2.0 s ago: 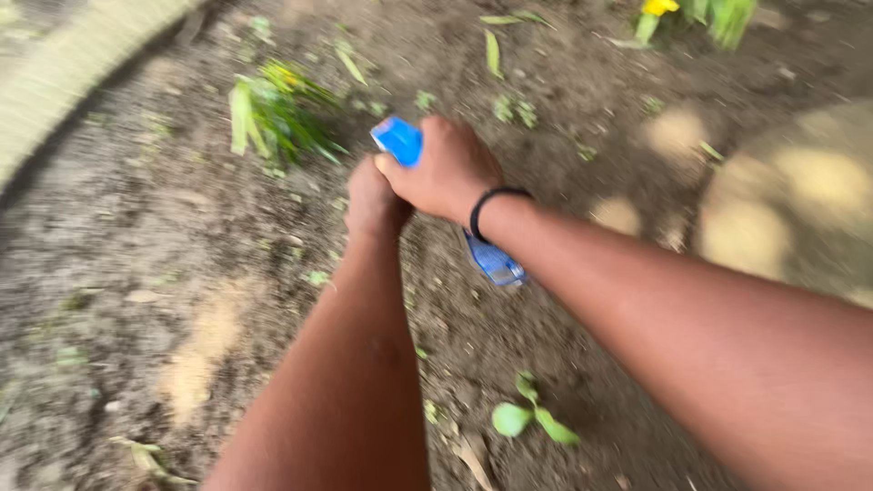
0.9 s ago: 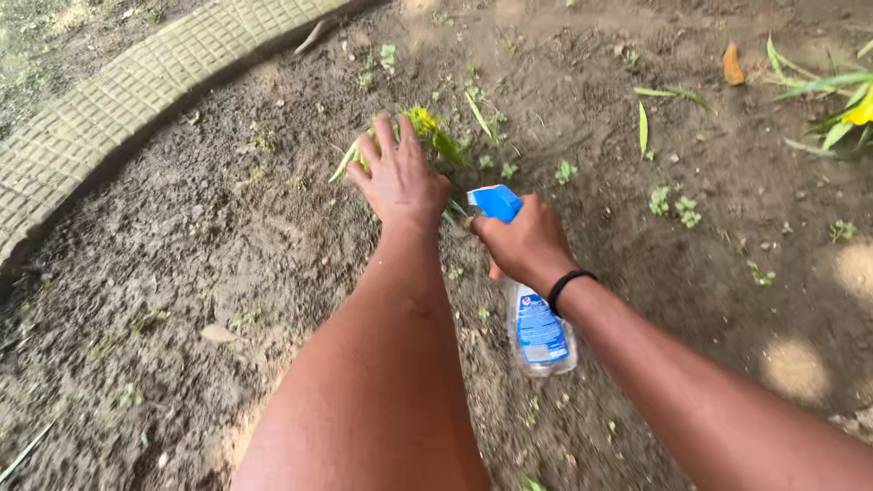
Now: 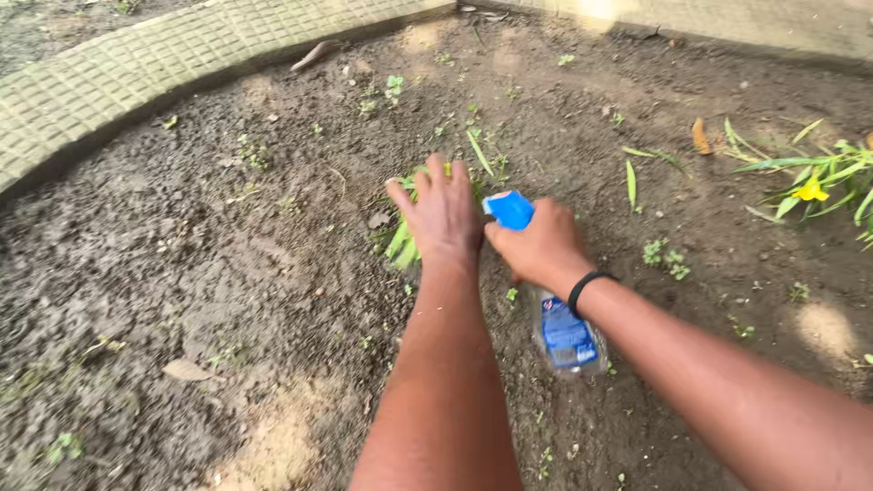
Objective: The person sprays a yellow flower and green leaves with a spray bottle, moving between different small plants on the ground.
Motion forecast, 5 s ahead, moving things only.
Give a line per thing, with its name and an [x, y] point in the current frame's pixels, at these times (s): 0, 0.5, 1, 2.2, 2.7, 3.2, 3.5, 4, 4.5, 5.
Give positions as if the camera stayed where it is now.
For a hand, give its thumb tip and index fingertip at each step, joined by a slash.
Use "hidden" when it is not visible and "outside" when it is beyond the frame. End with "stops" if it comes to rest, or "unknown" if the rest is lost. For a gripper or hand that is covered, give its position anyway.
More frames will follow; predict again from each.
spray bottle with blue nozzle: [557, 311] [541, 303] [549, 296] [577, 302] [560, 295] [562, 289] [563, 291] [572, 292] [563, 295] [563, 279]
bushy plant with yellow flower: [405, 229] [411, 191] [428, 184] [457, 206] [462, 223] [471, 223] [472, 223] [475, 226] [465, 204] [474, 218]
left hand: [457, 192]/[454, 171] [450, 211]/[452, 186] [464, 206]/[465, 191] [448, 183]/[432, 166] [450, 217]/[440, 196] [497, 187]/[465, 184] [492, 198]/[467, 182] [506, 181]/[463, 176] [456, 129]/[445, 159] [492, 151]/[459, 170]
right hand: [489, 223]/[511, 253] [478, 221]/[496, 242] [493, 213]/[515, 231] [501, 233]/[524, 251] [497, 225]/[516, 236] [502, 221]/[518, 237] [503, 218]/[523, 240] [511, 217]/[528, 242] [497, 218]/[522, 242] [501, 198]/[522, 225]

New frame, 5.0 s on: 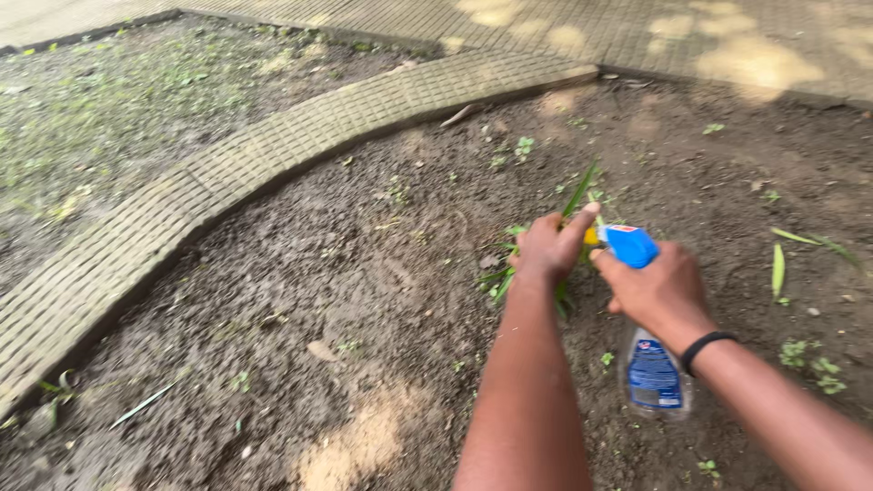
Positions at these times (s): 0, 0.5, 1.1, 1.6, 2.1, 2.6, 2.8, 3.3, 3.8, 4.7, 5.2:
spray bottle with blue nozzle: [651, 348] [667, 353] [662, 364] [669, 371] [766, 374] outside outside outside outside outside outside
bushy plant with yellow flower: [569, 270] [572, 270] [527, 256] [528, 269] [566, 239] stops
left hand: [597, 210]/[565, 223] [610, 215]/[567, 218] [596, 250]/[574, 228] [596, 247]/[574, 236] [672, 230]/[661, 226] outside/[842, 295] outside outside outside outside outside
right hand: [597, 256]/[615, 285] [613, 256]/[630, 286] [610, 268]/[629, 298] [618, 270]/[637, 300] [714, 264]/[727, 292] outside outside outside outside outside outside

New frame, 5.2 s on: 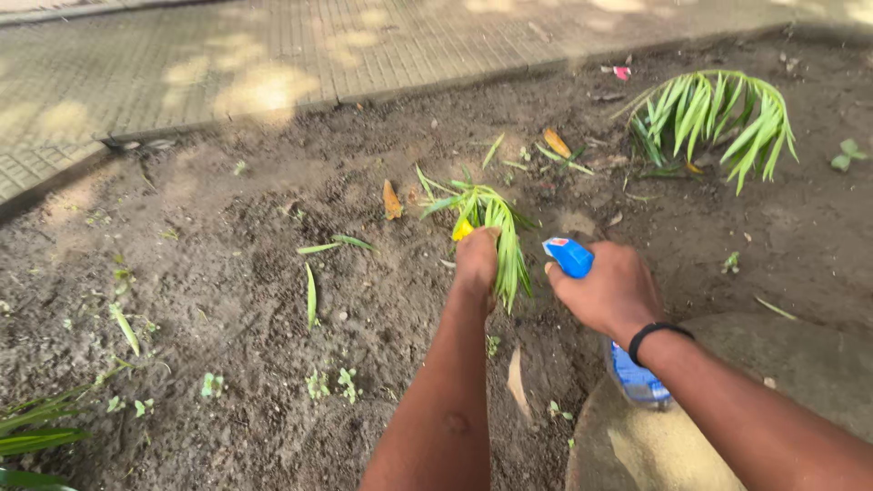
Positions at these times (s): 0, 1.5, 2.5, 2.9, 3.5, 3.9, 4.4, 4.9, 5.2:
spray bottle with blue nozzle: [629, 360] [531, 371] [534, 311] [514, 293] [507, 305] [524, 312] [548, 324] [553, 318] [569, 314]
drooping plant with yellow flower: [488, 218] [487, 239] [474, 203] [474, 203] [474, 203] [474, 203] [483, 208] [488, 202] [492, 205]
left hand: [497, 227]/[508, 231] [456, 242]/[465, 242] [465, 220]/[470, 231] [403, 224]/[411, 235] [436, 234]/[444, 241] [446, 241]/[452, 249] [453, 224]/[459, 227] [478, 212]/[461, 213] [482, 213]/[482, 219]
right hand: [550, 269]/[578, 284] [484, 271]/[501, 295] [486, 216]/[507, 221] [482, 204]/[498, 213] [457, 226]/[476, 231] [470, 231]/[487, 244] [491, 246]/[515, 254] [496, 235]/[517, 253] [511, 234]/[531, 250]

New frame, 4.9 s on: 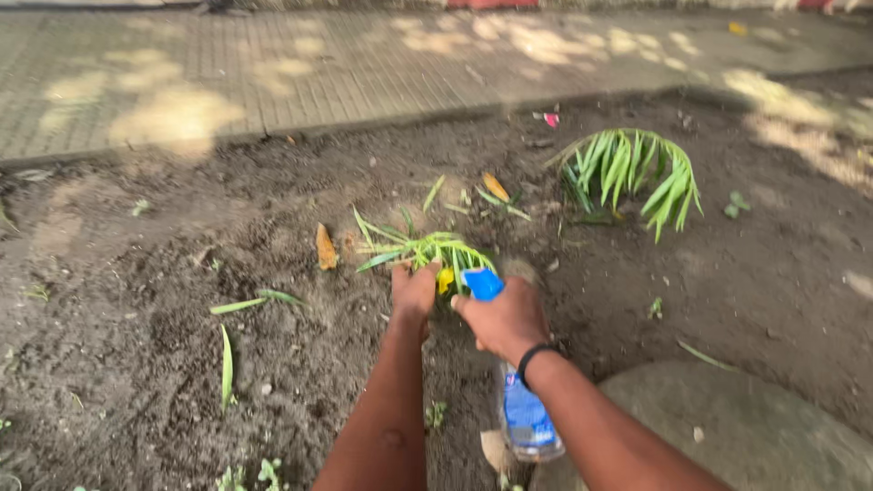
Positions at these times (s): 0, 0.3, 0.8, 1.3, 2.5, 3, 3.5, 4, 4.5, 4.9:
spray bottle with blue nozzle: [520, 393] [536, 387] [523, 391] [528, 392] [529, 381] [550, 403] [550, 379] [512, 377] outside outside
left hand: [434, 265]/[415, 264] [438, 267]/[437, 271] [430, 267]/[437, 272] [446, 291]/[432, 269] [431, 294]/[432, 287] [439, 290]/[438, 283] [457, 273]/[461, 274] [376, 288]/[375, 290] outside outside
right hand: [457, 302]/[479, 320] [472, 300]/[493, 316] [466, 296]/[492, 296] [465, 297]/[490, 303] [486, 278]/[508, 294] [499, 295]/[516, 312] [507, 274]/[517, 302] [466, 275]/[478, 301] outside/[20, 457] outside

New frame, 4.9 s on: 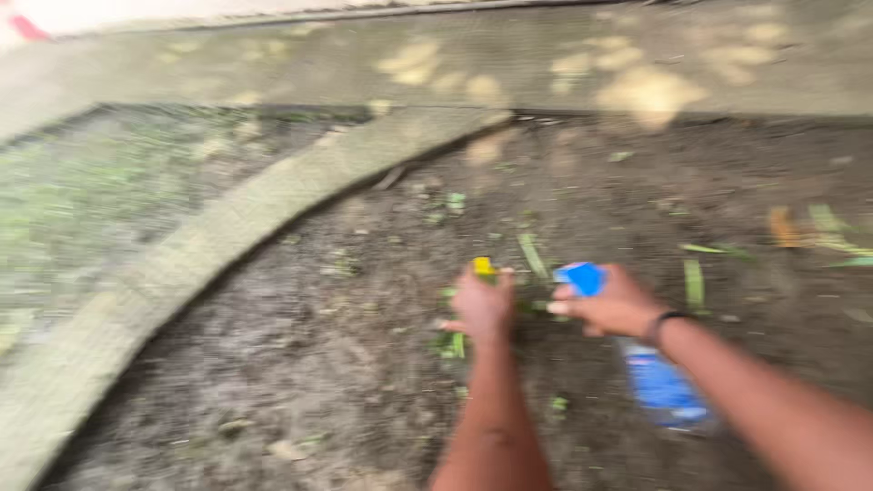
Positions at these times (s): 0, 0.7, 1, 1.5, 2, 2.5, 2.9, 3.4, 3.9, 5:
spray bottle with blue nozzle: [651, 367] [597, 322] [607, 311] [605, 315] [600, 319] [601, 313] [612, 309] [632, 307] [627, 309] [648, 306]
bushy plant with yellow flower: [460, 316] [505, 280] [497, 285] [478, 297] [487, 291] [485, 300] [488, 299] [495, 293] [502, 305] [492, 300]
left hand: [510, 270]/[466, 266] [508, 266]/[488, 260] [517, 258]/[486, 251] [484, 273]/[465, 267] [483, 257]/[467, 252] [481, 272]/[468, 250] [493, 270]/[476, 256] [501, 266]/[486, 250] [524, 261]/[498, 256] [498, 278]/[487, 250]
right hand: [552, 305]/[560, 295] [516, 269]/[536, 272] [525, 260]/[533, 263] [514, 270]/[531, 271] [515, 271]/[524, 272] [519, 259]/[532, 264] [521, 269]/[531, 269] [532, 254]/[558, 264] [531, 263]/[540, 261] [538, 270]/[550, 263]

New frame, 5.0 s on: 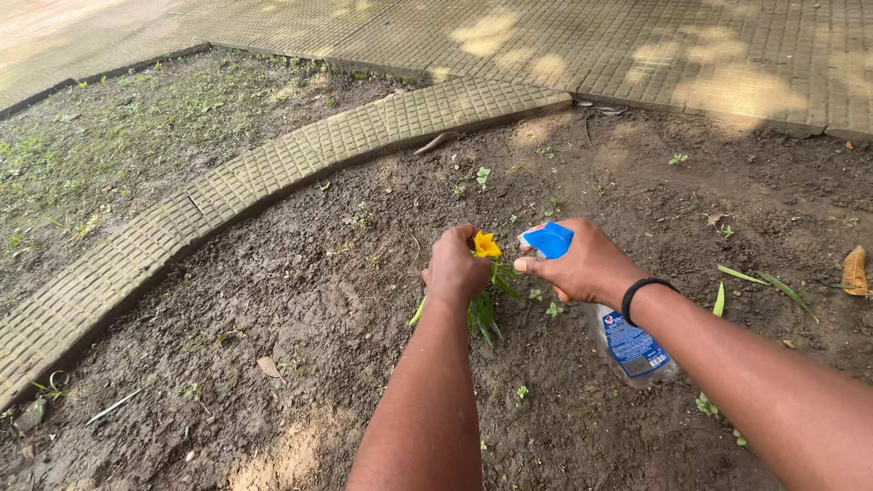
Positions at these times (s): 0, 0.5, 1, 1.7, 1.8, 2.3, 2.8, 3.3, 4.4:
spray bottle with blue nozzle: [622, 326] [606, 333] [608, 340] [609, 337] [606, 333] [607, 349] [592, 342] [592, 329] [601, 349]
left hand: [482, 265]/[479, 236] [470, 265]/[474, 240] [468, 269]/[482, 248] [475, 265]/[481, 248] [481, 258]/[476, 246] [469, 245]/[457, 241] [479, 244]/[464, 235] [488, 266]/[454, 248] [490, 253]/[480, 265]
right hand: [518, 264]/[533, 259] [501, 277]/[520, 268] [499, 277]/[532, 276] [521, 270]/[542, 272] [512, 270]/[534, 270] [514, 277]/[540, 286] [504, 269]/[531, 284] [512, 252]/[537, 269] [514, 270]/[539, 274]

